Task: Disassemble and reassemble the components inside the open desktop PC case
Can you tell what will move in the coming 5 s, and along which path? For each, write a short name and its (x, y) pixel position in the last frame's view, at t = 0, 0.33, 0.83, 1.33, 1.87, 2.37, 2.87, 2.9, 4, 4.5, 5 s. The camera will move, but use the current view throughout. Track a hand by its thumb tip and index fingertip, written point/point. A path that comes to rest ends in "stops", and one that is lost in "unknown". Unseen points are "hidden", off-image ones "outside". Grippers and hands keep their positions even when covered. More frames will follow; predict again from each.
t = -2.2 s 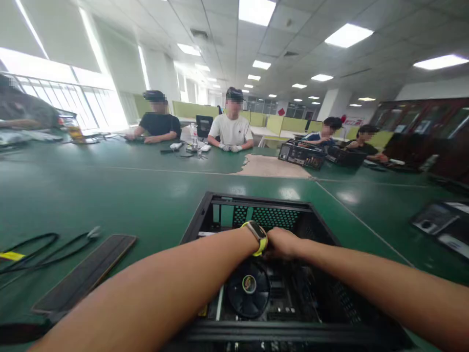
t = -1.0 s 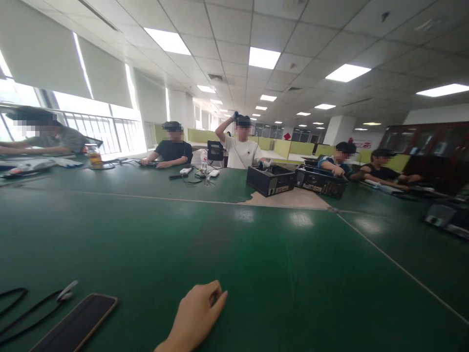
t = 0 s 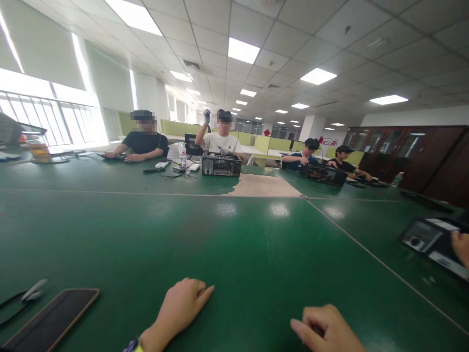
black PC case with teal fan: (437, 245) (437, 245) (369, 251) (330, 254) (268, 299) (268, 299) (268, 299) (268, 299) (268, 299) (263, 278) (258, 195)
green RAM stick: hidden hidden hidden hidden (271, 246) hidden hidden hidden hidden (142, 259) (217, 245)
left hand: (211, 285)/(196, 307) (210, 284)/(197, 306) (210, 284)/(197, 305) (210, 269)/(190, 286) (266, 243)/(262, 242) (256, 260)/(256, 256) (273, 263)/(263, 259) (272, 261)/(263, 257) unknown
right hand: (291, 319)/(313, 346) (263, 322)/(275, 333) unknown

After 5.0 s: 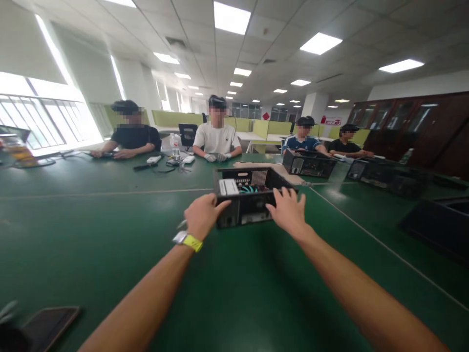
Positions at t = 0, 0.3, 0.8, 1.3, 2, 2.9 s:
black PC case with teal fan: (253, 196) (231, 167) stops
green RAM stick: (198, 272) (247, 256) (268, 334) hidden hidden hidden
black PC case with dark fan and red card: (441, 230) (441, 230) (441, 230) (422, 302) (302, 335) (262, 236)
right hand: (267, 213)/(268, 199) (250, 281)/(247, 259) outside (429, 279)/(429, 293) (278, 295)/(281, 287) (294, 220)/(291, 212)

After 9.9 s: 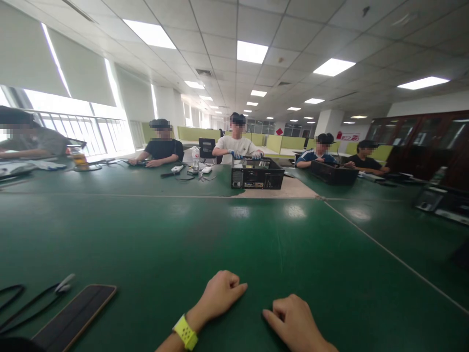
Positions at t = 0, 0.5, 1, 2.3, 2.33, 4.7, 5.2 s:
black PC case with blue-label fan: hidden hidden outside outside outside outside (252, 201)
left hand: (246, 285)/(228, 294) (249, 285)/(228, 294) (248, 286)/(230, 295) (247, 281)/(230, 292) (247, 280)/(230, 291) (233, 271)/(222, 274) (226, 207)/(217, 194)
right hand: (267, 311)/(280, 329) (267, 314)/(280, 330) (266, 314)/(280, 331) (265, 310)/(275, 324) (266, 309)/(274, 321) (253, 297)/(255, 289) (267, 222)/(268, 206)

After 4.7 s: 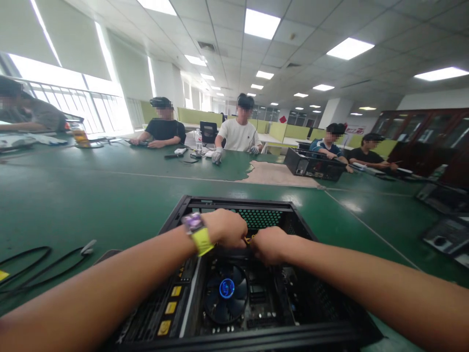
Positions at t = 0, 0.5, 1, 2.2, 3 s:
black PC case with blue-label fan: (242, 279) (258, 182) (249, 154) stops
black PC case with teal fan and colorful wires: (449, 240) (449, 240) (449, 240) (405, 235) (345, 256)
left hand: (243, 240)/(234, 242) (236, 186)/(227, 173) (233, 255)/(214, 266) (237, 263)/(219, 270) (320, 268)/(305, 259)
right hand: (261, 262)/(261, 257) (276, 200)/(276, 187) (254, 288)/(264, 299) (379, 235)/(388, 226) (343, 320)/(326, 307)

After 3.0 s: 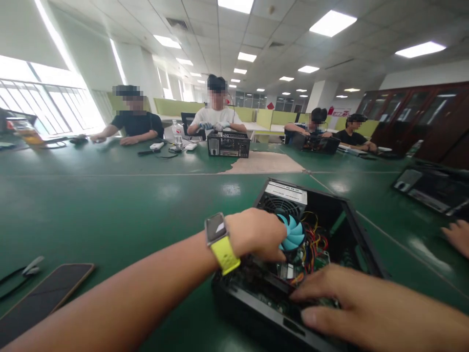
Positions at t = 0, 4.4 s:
black PC case with teal fan and colorful wires: (300, 259) (230, 154)
black PC case with red card and yellow wires: (434, 189) (392, 279)
left hand: (290, 265)/(277, 255) (188, 235)/(191, 231)
right hand: (314, 321)/(298, 306) (328, 249)/(341, 275)

